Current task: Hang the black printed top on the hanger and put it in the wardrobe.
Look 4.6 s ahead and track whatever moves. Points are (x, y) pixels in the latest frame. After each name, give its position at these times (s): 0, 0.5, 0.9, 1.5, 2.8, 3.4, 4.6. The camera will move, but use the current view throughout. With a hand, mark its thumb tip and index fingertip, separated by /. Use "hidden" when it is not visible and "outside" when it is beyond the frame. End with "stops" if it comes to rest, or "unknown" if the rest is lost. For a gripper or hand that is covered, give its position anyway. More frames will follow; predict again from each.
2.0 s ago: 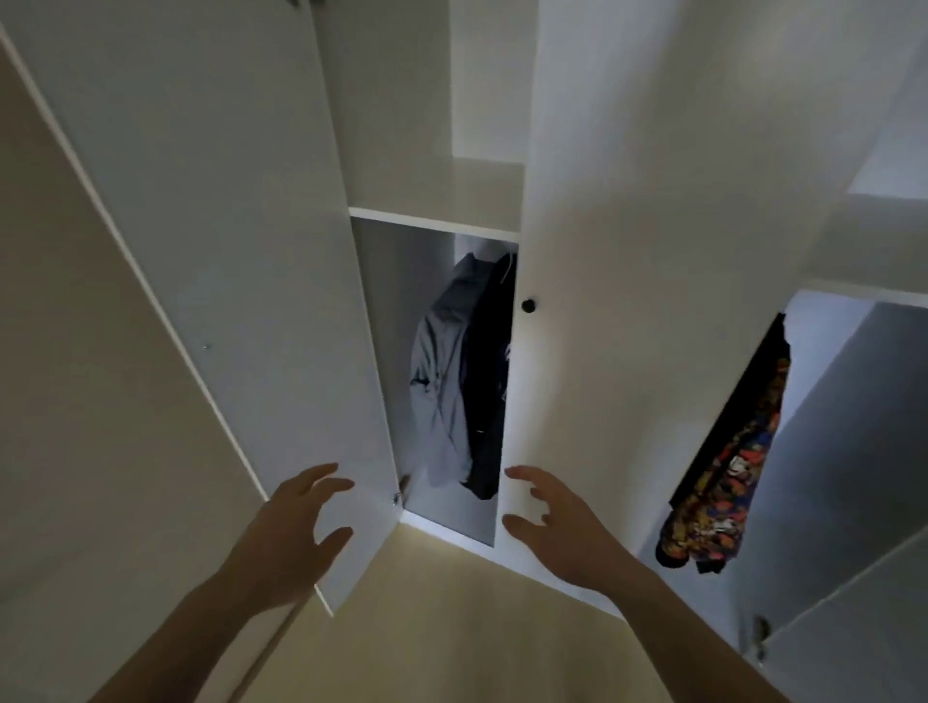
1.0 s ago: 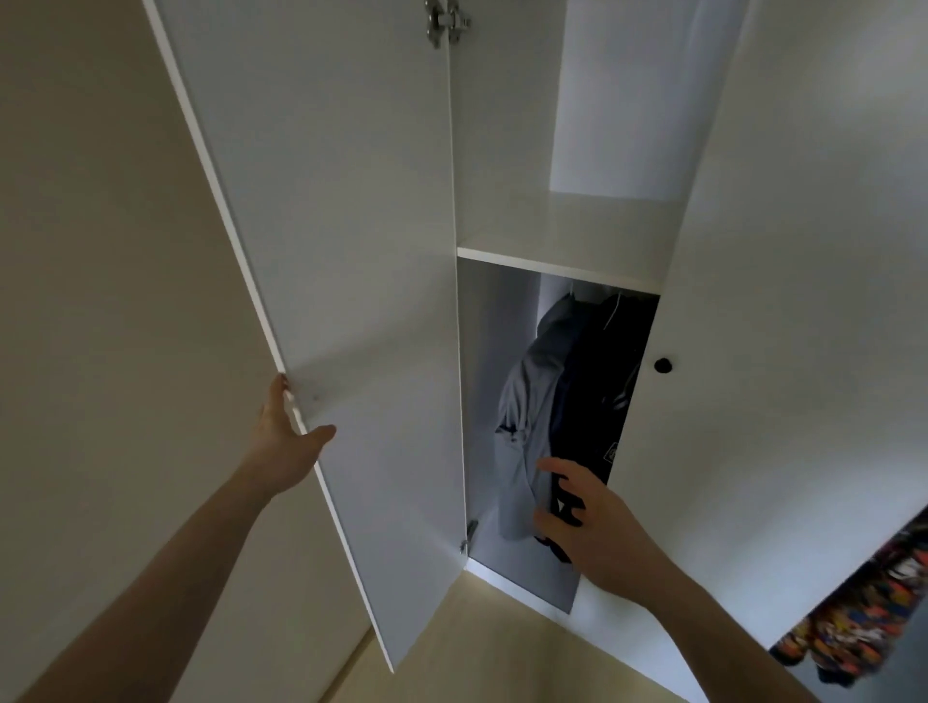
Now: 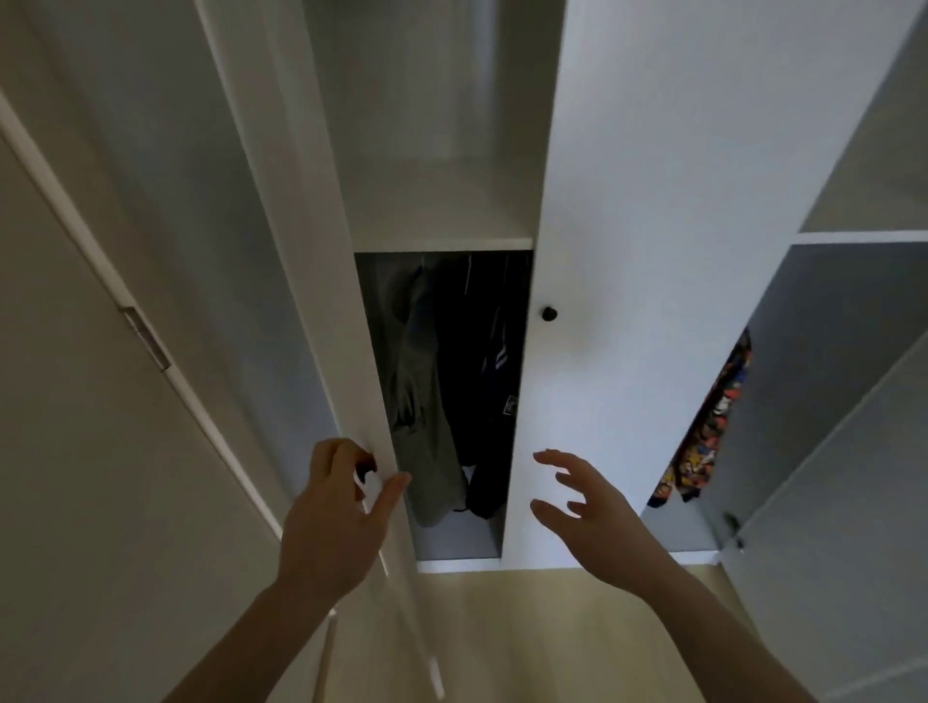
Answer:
white wardrobe door: (326, 304) (381, 242) (343, 264) (238, 317) hidden hidden (317, 435)
white wardrobe door: (841, 536) (841, 536) (841, 536) (841, 536) (841, 536) outside (923, 188)
left hand: (405, 477)/(375, 477) (482, 396)/(477, 395) (440, 423)/(450, 438) (248, 513)/(267, 507) (789, 445)/(801, 381) (893, 414)/(908, 367) (582, 337)/(562, 294)
right hand: (535, 501)/(537, 455) (654, 476)/(656, 433) (657, 469)/(651, 427) (519, 391)/(520, 353) outside outside (734, 342)/(770, 303)

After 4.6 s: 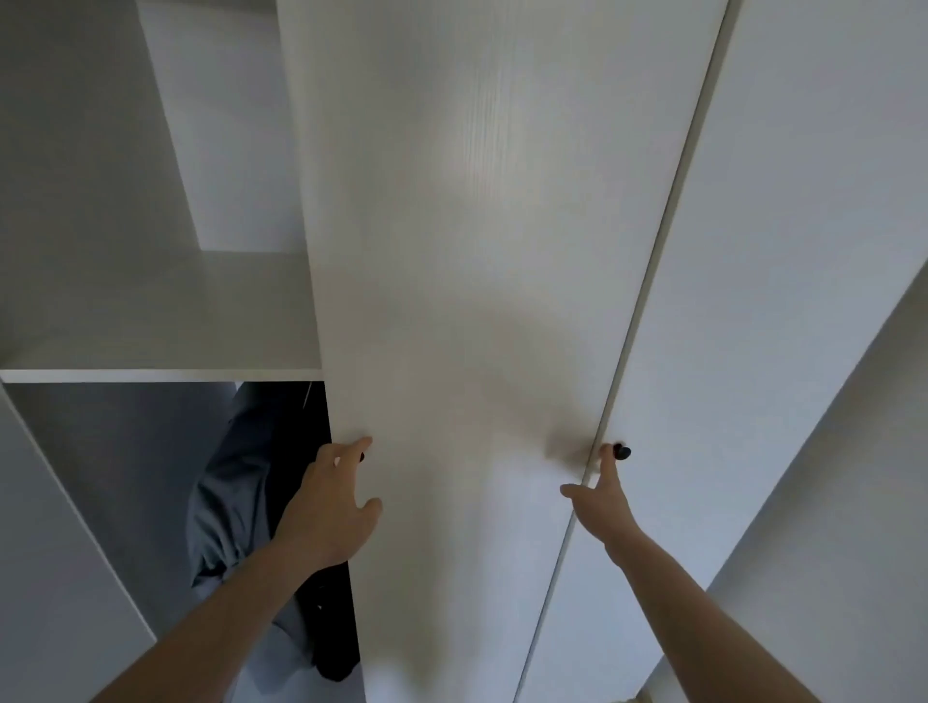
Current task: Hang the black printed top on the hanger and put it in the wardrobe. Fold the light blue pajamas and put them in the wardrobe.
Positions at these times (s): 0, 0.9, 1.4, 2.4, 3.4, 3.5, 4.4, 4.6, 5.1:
white wardrobe door: (471, 333) (462, 372) (537, 476) outside hidden hidden hidden hidden hidden
white wardrobe door: (747, 319) (748, 369) stops
left hand: (377, 494)/(362, 435) (364, 529)/(362, 496) outside outside unknown
right hand: (566, 490)/(606, 441) (544, 637)/(573, 555) outside unknown

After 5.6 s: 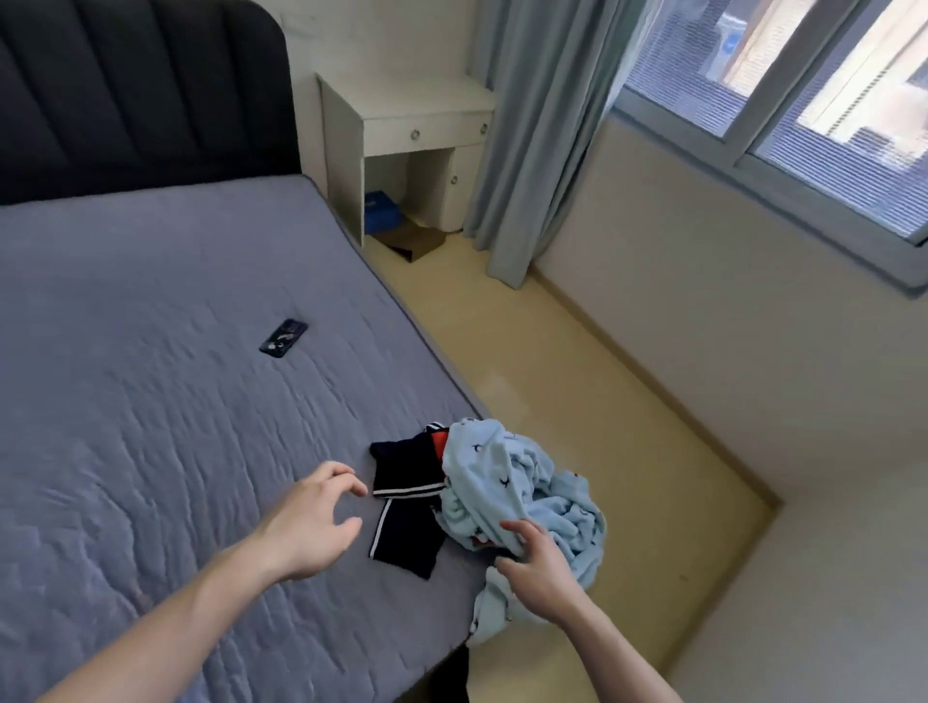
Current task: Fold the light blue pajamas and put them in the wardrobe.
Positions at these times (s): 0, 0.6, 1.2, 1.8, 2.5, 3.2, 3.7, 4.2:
light blue pajama top: (515, 493) (509, 486) (504, 491) (282, 452) (25, 675) (49, 653) (75, 676) outside
left hand: (357, 519)/(365, 497) (399, 487)/(402, 476) (398, 516)/(401, 499) (266, 512)/(253, 487) outside outside outside outside
right hand: (500, 557)/(498, 521) (505, 500)/(494, 492) (505, 423)/(498, 422) (192, 276)/(159, 264) outside outside outside (71, 679)/(82, 672)

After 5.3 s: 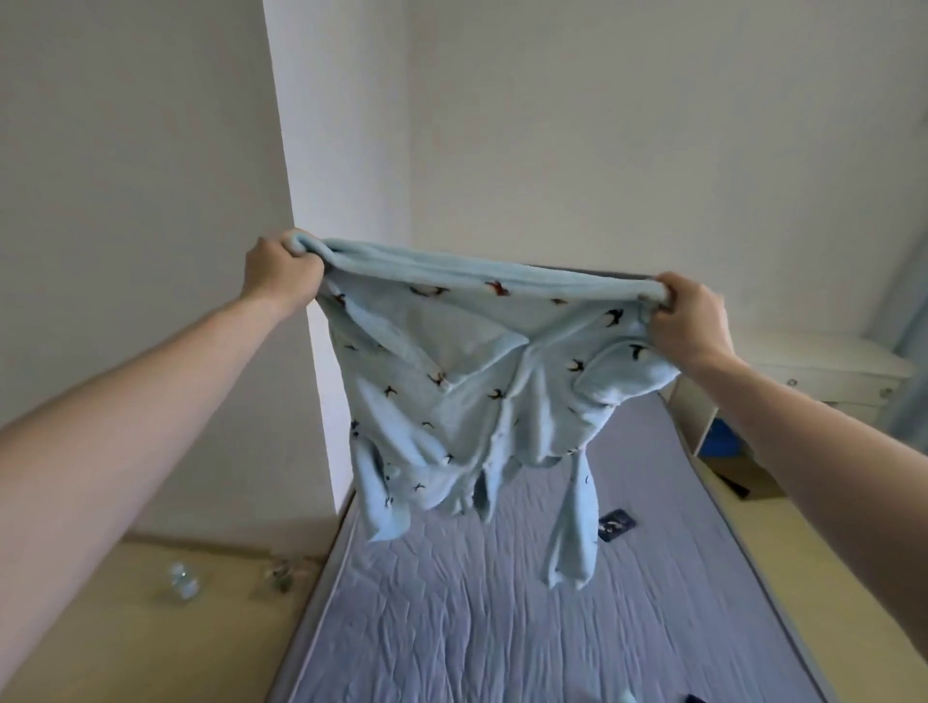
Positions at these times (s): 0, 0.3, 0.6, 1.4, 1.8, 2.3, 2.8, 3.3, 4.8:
light blue pajama top: (471, 377) (484, 424) (472, 616) outside outside outside (507, 702) outside outside
left hand: (304, 264)/(335, 257) (326, 379)/(358, 367) (334, 643)/(343, 645) outside (355, 692)/(331, 684) (390, 648)/(383, 653) (503, 599)/(493, 565) outside/(481, 687) outside
right hand: (658, 306)/(642, 292) (659, 427)/(640, 410) (614, 645)/(597, 633) outside outside outside/(498, 698) outside/(563, 684) outside outside

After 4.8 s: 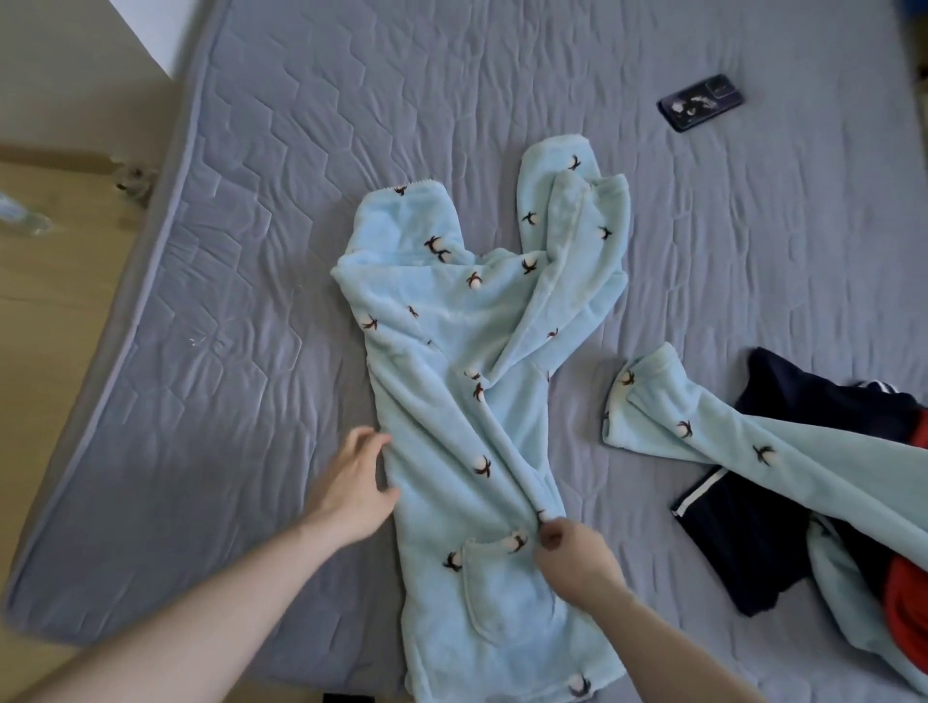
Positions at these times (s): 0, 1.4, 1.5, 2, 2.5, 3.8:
light blue pajama top: (471, 435) (445, 380) (438, 384) (446, 391) (455, 422) (447, 439)
left hand: (395, 485)/(386, 437) (349, 331)/(350, 315) (356, 333)/(348, 314) (403, 283)/(397, 285) (351, 367)/(341, 380) (388, 588)/(364, 578)
right hand: (541, 549)/(538, 535) (399, 341)/(396, 301) (389, 377)/(394, 326) (443, 385)/(466, 339) (510, 474)/(539, 442) (516, 568)/(556, 547)

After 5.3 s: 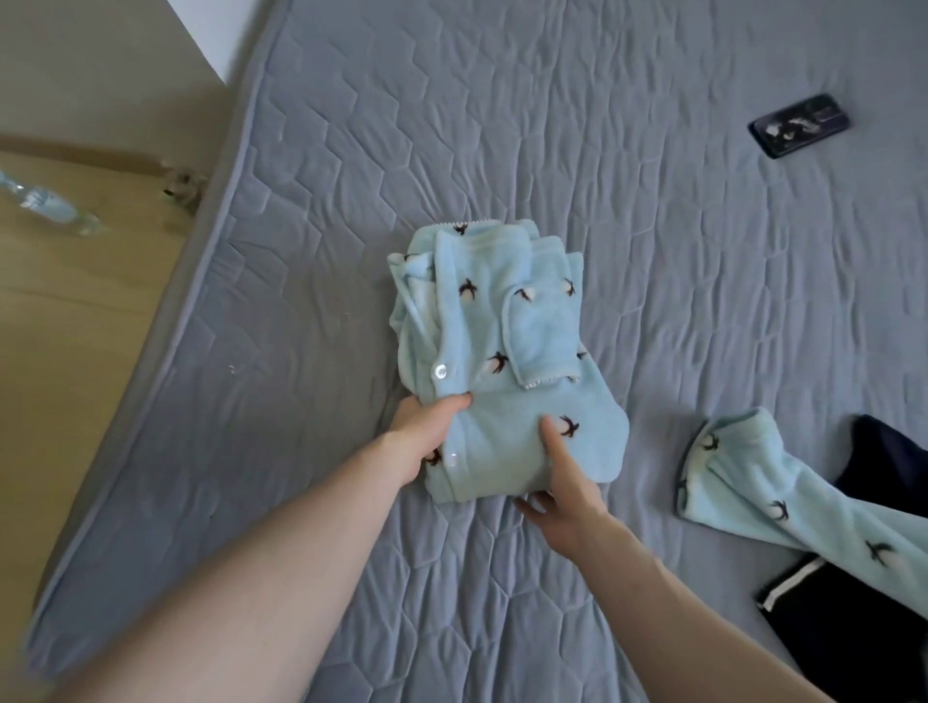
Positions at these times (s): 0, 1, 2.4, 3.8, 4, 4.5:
light blue pajama top: (505, 362) (499, 582) (437, 613) hidden hidden hidden
left hand: (472, 396)/(452, 399) (462, 528)/(368, 451) (379, 577)/(369, 554) unknown
right hand: (533, 420)/(538, 442) (563, 592)/(594, 565) (491, 605)/(519, 582) unknown

